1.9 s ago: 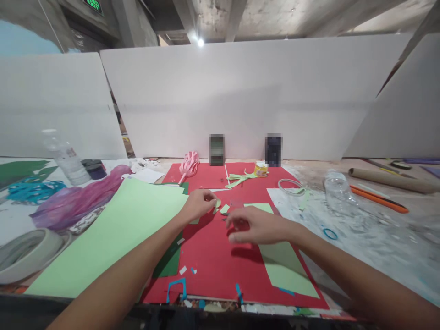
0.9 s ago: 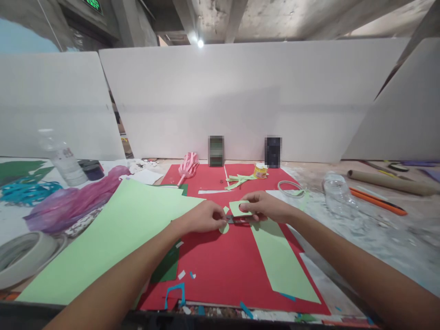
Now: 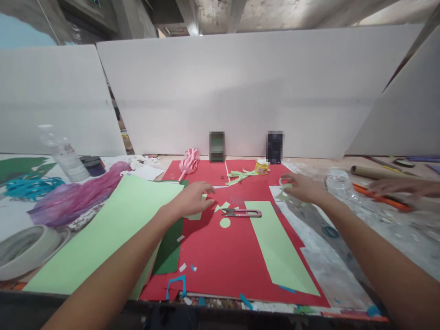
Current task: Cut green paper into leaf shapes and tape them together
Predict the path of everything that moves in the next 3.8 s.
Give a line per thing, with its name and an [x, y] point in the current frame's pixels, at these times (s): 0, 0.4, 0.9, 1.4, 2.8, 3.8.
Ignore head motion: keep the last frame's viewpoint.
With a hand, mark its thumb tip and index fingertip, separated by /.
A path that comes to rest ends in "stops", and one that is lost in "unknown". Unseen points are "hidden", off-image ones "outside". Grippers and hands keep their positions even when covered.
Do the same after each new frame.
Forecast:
pink-handled thread snips: [242, 213] [242, 213] [242, 213] [240, 203] [253, 202] [254, 210]
green paper offcut with hole: [287, 187] [287, 193] [296, 204] stops
short light green paper rectangle: [192, 213] [185, 210] [181, 206] hidden [172, 197] [157, 214]
left hand: [215, 203]/[216, 198] [196, 209]/[204, 196] [201, 188]/[199, 185] unknown
right hand: [283, 188]/[276, 181] [295, 190]/[286, 179] [289, 179]/[283, 171] [241, 206]/[248, 208] [260, 209]/[260, 208] [261, 214]/[261, 211]

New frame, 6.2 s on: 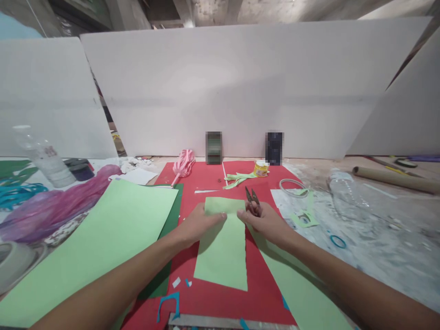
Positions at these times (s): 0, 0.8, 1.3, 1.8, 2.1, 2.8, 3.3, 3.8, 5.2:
pink-handled thread snips: [254, 203] [248, 210] [257, 205] [258, 212] [257, 212] [281, 197] [290, 199] hidden [261, 225]
short light green paper rectangle: [223, 243] [218, 250] [218, 250] [218, 250] [218, 250] [218, 250] [215, 253] [201, 258] [196, 265]
long light green paper piece: [300, 286] [300, 286] [300, 286] [300, 286] [300, 286] [300, 286] [329, 265] hidden [335, 280]
pink paper strip flower: [184, 164] [183, 161] [185, 160] [194, 183] [197, 194] [184, 188] [176, 191] stops
left hand: [228, 215]/[231, 211] [179, 168]/[177, 160] [169, 174]/[168, 161] [170, 193]/[177, 186] [172, 199]/[181, 191] [173, 194]/[173, 178] [244, 242]/[239, 209] [228, 223]/[227, 211] [230, 221]/[229, 215]
right hand: [237, 211]/[252, 218] [247, 216]/[241, 213] [257, 215]/[251, 209] [257, 223]/[257, 219] [257, 222]/[258, 219] [278, 209]/[280, 209] [288, 207]/[289, 206] unknown

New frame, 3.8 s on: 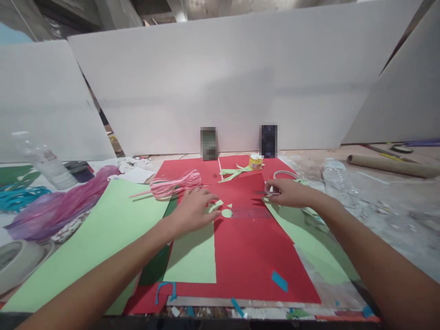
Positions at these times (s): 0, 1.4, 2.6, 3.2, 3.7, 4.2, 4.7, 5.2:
pink-handled thread snips: hidden [251, 215] [269, 165] [277, 175] [256, 193] [228, 246] [213, 219] [293, 169]
short light green paper rectangle: [195, 247] [187, 255] stops
thin white tape roll: [285, 177] [285, 177] hidden [280, 181] [235, 207] [197, 181] [187, 178] [200, 184]
narrow green paper scrap: hidden hidden hidden hidden [226, 229] [209, 221] [222, 233] [275, 175]
left hand: [219, 214]/[218, 203] [221, 212]/[221, 207] [203, 192]/[207, 191] [195, 191]/[200, 192] [227, 214]/[230, 225] [200, 181]/[198, 191] [180, 171]/[184, 179] [201, 191]/[196, 199]

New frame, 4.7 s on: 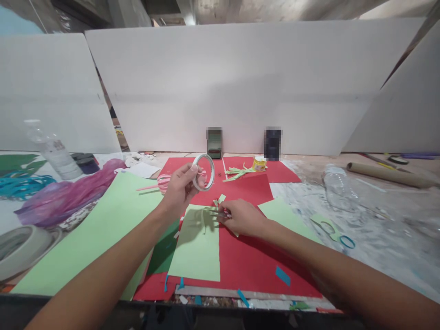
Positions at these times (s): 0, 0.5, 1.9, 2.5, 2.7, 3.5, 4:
pink-handled thread snips: [221, 214] [299, 172] [242, 199] [255, 192] [256, 191] [241, 194] [236, 199]
thin white tape roll: [203, 172] [213, 178] [227, 206] [231, 224] [229, 228] [225, 216] [224, 221]
narrow green paper scrap: [230, 227] [280, 176] [313, 191] stops
left hand: [199, 165]/[200, 173] [217, 184]/[211, 192] [225, 200]/[225, 195] [227, 206]/[237, 206] [230, 209]/[240, 212] [229, 201]/[233, 195] [227, 202]/[233, 201]
right hand: [223, 218]/[224, 218] [294, 178]/[294, 179] [234, 198]/[235, 202] [238, 198]/[241, 203] [238, 198]/[244, 201] [241, 197]/[243, 204] [240, 201]/[241, 209]

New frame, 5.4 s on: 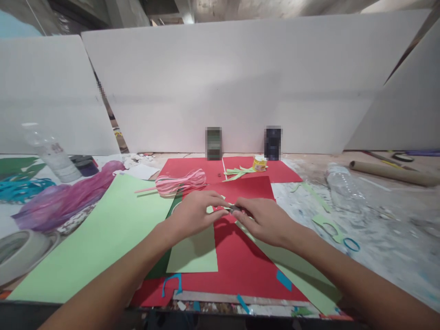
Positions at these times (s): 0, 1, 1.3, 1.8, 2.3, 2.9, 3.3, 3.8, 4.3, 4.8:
pink-handled thread snips: [234, 208] [257, 223] stops
small piece of white tape: hidden [211, 191] [211, 192] [211, 191] [211, 190] [235, 199] [241, 196] [241, 197] [237, 203] [236, 205]
left hand: [226, 211]/[230, 208] [216, 186]/[212, 194] [214, 187]/[212, 195] [215, 187]/[212, 195] [213, 186]/[210, 195] [234, 198]/[218, 190] [229, 195]/[223, 187] [230, 207]/[229, 209] [232, 201]/[234, 205] [237, 202]/[240, 209]
right hand: [235, 211]/[240, 217] [271, 139]/[279, 131] [266, 138]/[273, 130] [269, 140]/[276, 130] [271, 136]/[274, 130] [234, 197]/[238, 203] [242, 194]/[249, 202] [244, 197]/[247, 200] [237, 204]/[241, 206] [239, 206]/[241, 209]

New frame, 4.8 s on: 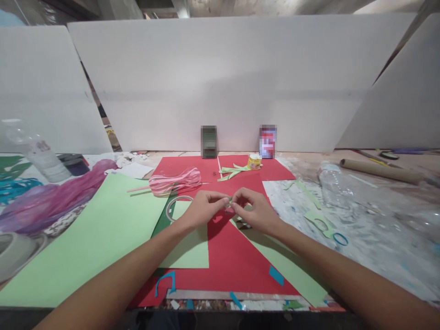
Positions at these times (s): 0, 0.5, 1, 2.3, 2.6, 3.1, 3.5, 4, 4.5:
left hand: [230, 200]/[234, 207] [230, 200]/[231, 211] [231, 199]/[232, 211] [230, 204]/[231, 197] [229, 205]/[231, 196] [228, 203]/[229, 194] [231, 203]/[230, 195] [228, 206]/[230, 194] [231, 206]/[232, 200]

